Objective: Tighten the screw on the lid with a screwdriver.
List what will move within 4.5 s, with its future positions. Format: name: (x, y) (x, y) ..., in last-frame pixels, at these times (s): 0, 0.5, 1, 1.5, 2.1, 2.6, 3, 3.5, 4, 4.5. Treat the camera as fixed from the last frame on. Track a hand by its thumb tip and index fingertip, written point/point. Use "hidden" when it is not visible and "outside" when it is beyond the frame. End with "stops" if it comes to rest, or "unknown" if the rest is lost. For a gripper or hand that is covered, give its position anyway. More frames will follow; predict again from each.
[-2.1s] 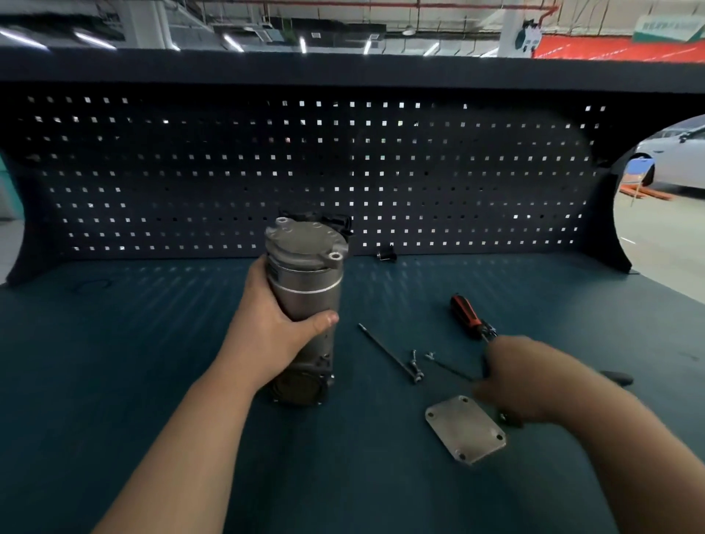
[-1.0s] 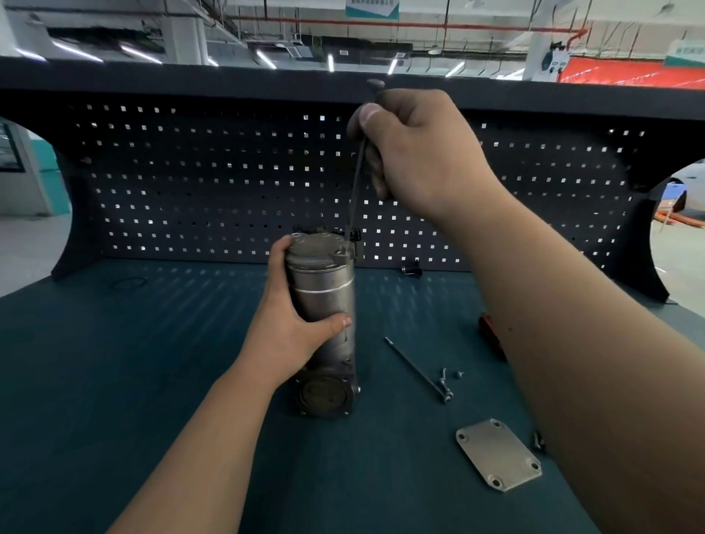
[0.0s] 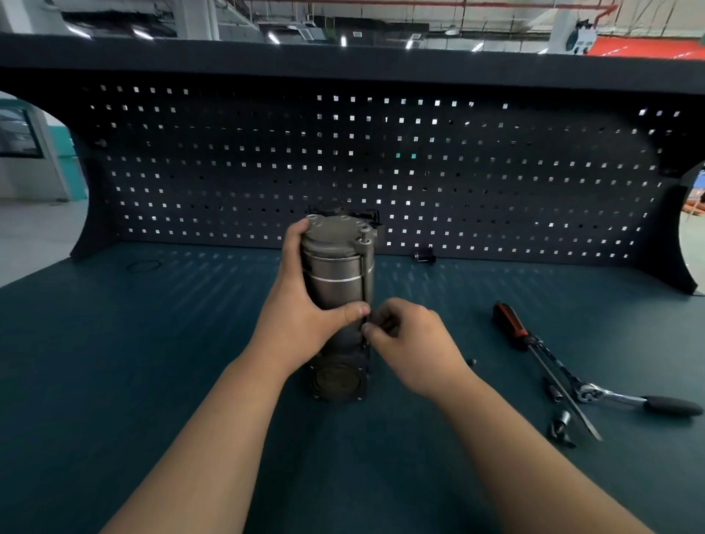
metal compressor with yellow warning label: (339, 303) (341, 304) (341, 308) (362, 313) (394, 303) (402, 307) (413, 308) (392, 325) (402, 328) (401, 328)
long steel bolt: (366, 284) (371, 287) (371, 288) (394, 290) (439, 268) (450, 272) (476, 276) hidden hidden hidden
long steel bolt: (429, 353) (427, 352) (425, 351) (459, 266) (414, 144) (400, 147) (405, 175) (375, 290) (396, 293) (399, 304)
left hand: (370, 311)/(314, 217) (381, 314)/(322, 219) (377, 305)/(313, 215) (401, 312)/(331, 225) (436, 324)/(370, 231) (448, 338)/(359, 224) (460, 332)/(388, 234) (376, 248)/(373, 241) (413, 339)/(351, 215) (404, 335)/(350, 213)
right hand: (364, 326)/(373, 332) (362, 334)/(372, 329) (437, 355)/(453, 359) (473, 245)/(479, 260) (454, 41)/(435, 80) (410, 41)/(407, 85) (402, 88)/(407, 135) (395, 224)/(395, 224) (429, 208)/(427, 219) (417, 213)/(416, 223)

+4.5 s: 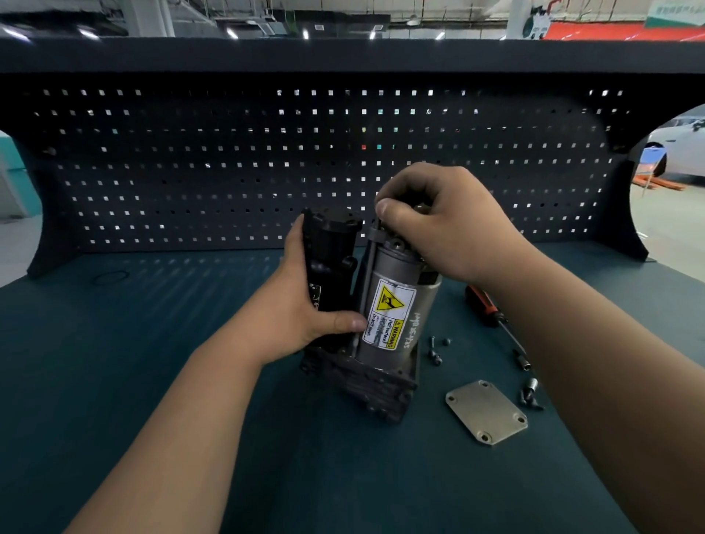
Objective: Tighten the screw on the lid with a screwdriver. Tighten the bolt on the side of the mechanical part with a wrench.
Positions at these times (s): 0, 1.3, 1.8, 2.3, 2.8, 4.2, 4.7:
metal compressor with yellow warning label: (370, 313) (374, 314) (378, 311) (379, 312) (377, 315) (308, 389) (288, 365)
long steel bolt: hidden hidden hidden hidden hidden (333, 419) (373, 410)
long steel bolt: (363, 288) (364, 286) (370, 286) (365, 287) (371, 289) (359, 333) (361, 329)
left hand: (371, 319)/(312, 204) (357, 315)/(309, 207) (374, 313)/(315, 202) (370, 307)/(315, 203) (366, 297)/(322, 204) (349, 330)/(356, 314) (363, 404)/(341, 341)
right hand: (374, 199)/(373, 209) (377, 205)/(367, 214) (361, 192)/(420, 219) (349, 199)/(402, 218) (391, 187)/(387, 210) (542, 321)/(545, 330) (558, 353)/(559, 355)

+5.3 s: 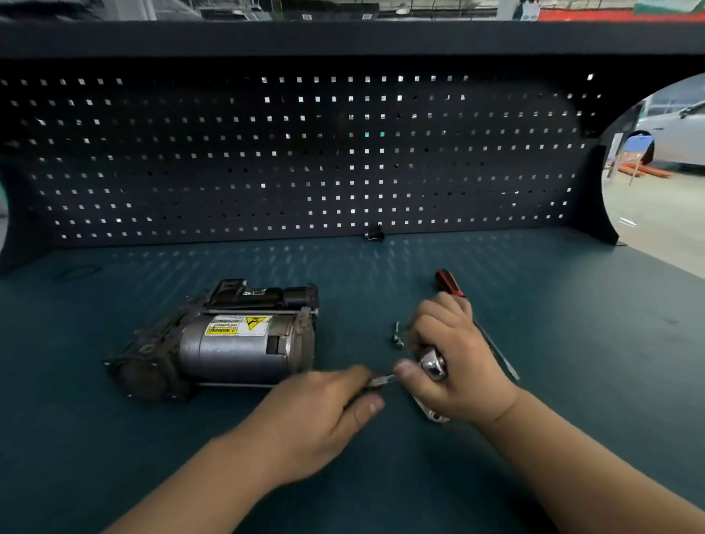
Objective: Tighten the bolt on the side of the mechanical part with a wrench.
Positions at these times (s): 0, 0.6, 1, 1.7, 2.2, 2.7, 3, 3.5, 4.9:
metal compressor with yellow warning label: (220, 345) (220, 345) (208, 335) (208, 339) (217, 344) stops
black-handled ratchet wrench with extension: (432, 364) (419, 298) (428, 287) (432, 296) (430, 296) (421, 306) (429, 318) (419, 310) (427, 308)
left hand: (390, 397)/(374, 403) (371, 312)/(359, 300) (322, 320)/(317, 295) (321, 316)/(316, 295) (368, 329)/(367, 333) (354, 314)/(376, 313) (356, 307)/(374, 319) (358, 310)/(378, 307) (362, 303)/(379, 318)
right hand: (387, 349)/(417, 351) (404, 284)/(406, 298) (416, 290)/(414, 290) (416, 301)/(416, 303) (410, 304)/(411, 298) (412, 312)/(401, 301) (412, 330)/(408, 314) (421, 289)/(421, 325) (414, 322)/(409, 309)

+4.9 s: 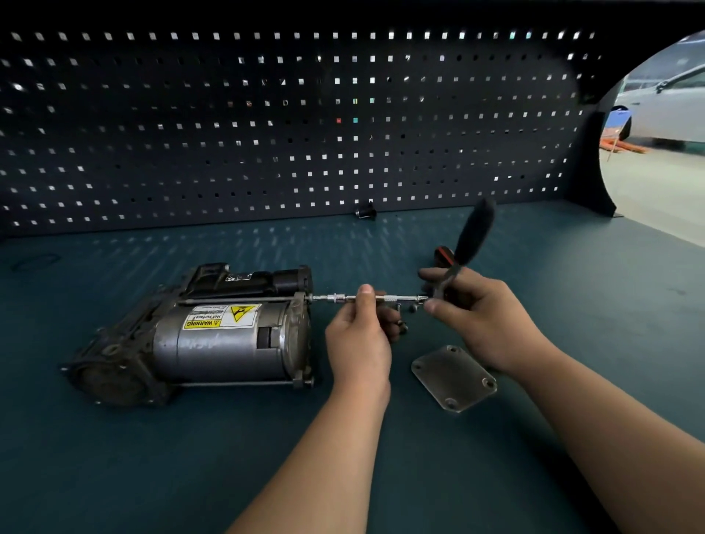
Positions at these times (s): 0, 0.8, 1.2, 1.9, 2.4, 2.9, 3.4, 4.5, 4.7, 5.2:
black-handled ratchet wrench with extension: (441, 287) (432, 292) (442, 299) (434, 297) (441, 299) (431, 292) (444, 297) (436, 281) (431, 301) (440, 287)
left hand: (363, 286)/(383, 301) (365, 291)/(373, 299) (364, 290)/(372, 299) (367, 293)/(380, 295) (366, 290)/(379, 297) (371, 292)/(384, 292) (370, 288)/(382, 294) (367, 287)/(380, 284) (369, 290)/(386, 290) (366, 284)/(380, 293)
right hand: (422, 304)/(417, 289) (426, 281)/(418, 306) (423, 313)/(418, 292) (426, 281)/(423, 313) (419, 309)/(416, 288) (425, 283)/(416, 306) (422, 308)/(416, 284) (420, 285)/(420, 290) (428, 277)/(422, 310) (423, 305)/(420, 286)

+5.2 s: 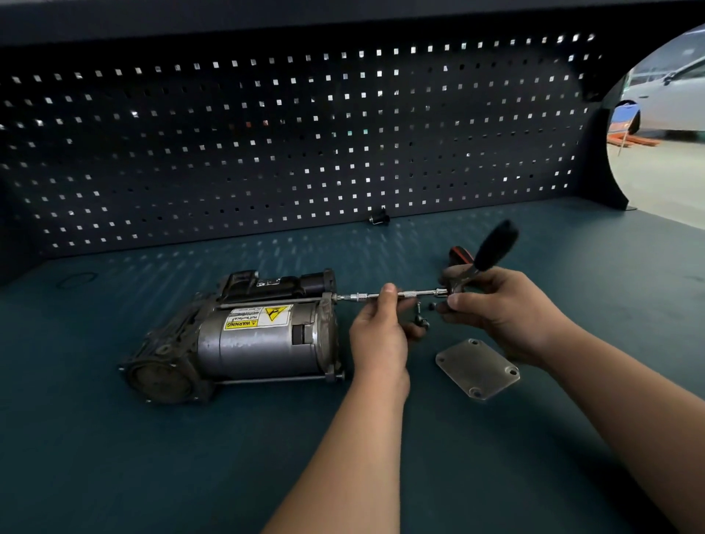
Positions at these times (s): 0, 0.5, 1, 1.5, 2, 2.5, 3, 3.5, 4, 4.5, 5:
black-handled ratchet wrench with extension: (460, 282) (453, 295) (463, 296) (453, 285) (462, 293) (452, 282) (457, 275) (452, 282) (454, 276) (454, 284) (448, 282)
left hand: (389, 283)/(403, 291) (394, 288)/(406, 282) (391, 285)/(406, 290) (394, 287)/(404, 296) (391, 287)/(404, 291) (396, 289)/(412, 297) (392, 286)/(409, 292) (380, 291)/(403, 294) (378, 285)/(404, 292) (374, 293)/(398, 292) (372, 288)/(396, 285)
right hand: (445, 300)/(440, 282) (446, 275)/(447, 304) (442, 308)/(440, 288) (448, 277)/(446, 299) (439, 305)/(445, 283) (443, 278)/(440, 299) (432, 264)/(429, 276) (427, 277)/(431, 300) (436, 254)/(422, 285) (428, 281)/(426, 287) (428, 263)/(420, 293)

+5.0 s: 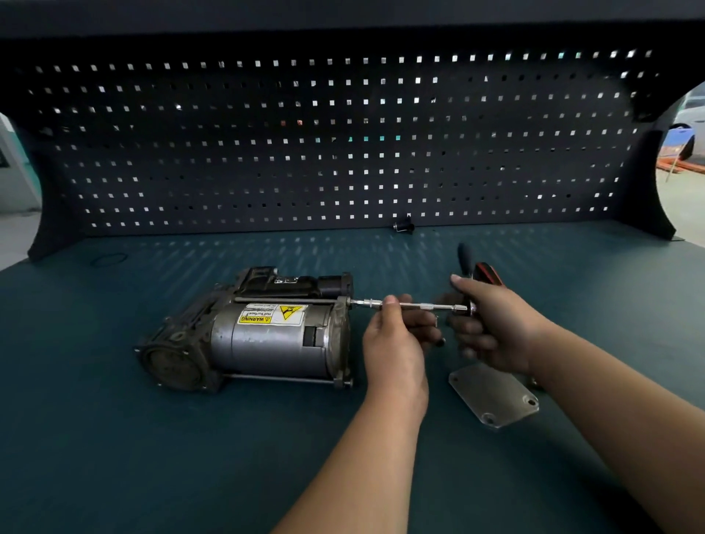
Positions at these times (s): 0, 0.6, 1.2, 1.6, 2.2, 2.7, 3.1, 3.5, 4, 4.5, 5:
black-handled ratchet wrench with extension: (469, 299) (475, 335) (478, 300) (478, 313) (470, 331) (476, 298) (479, 293) (477, 308) (479, 305) (475, 311) (476, 323)
right hand: (450, 277)/(439, 308) (436, 327)/(437, 323) (432, 297)/(436, 320) (432, 320)/(435, 331) (450, 332)/(440, 313) (427, 303)/(439, 326) (436, 316)/(446, 320) (428, 304)/(436, 323) (428, 306)/(433, 330) (424, 305)/(423, 317) (430, 328)/(447, 345)

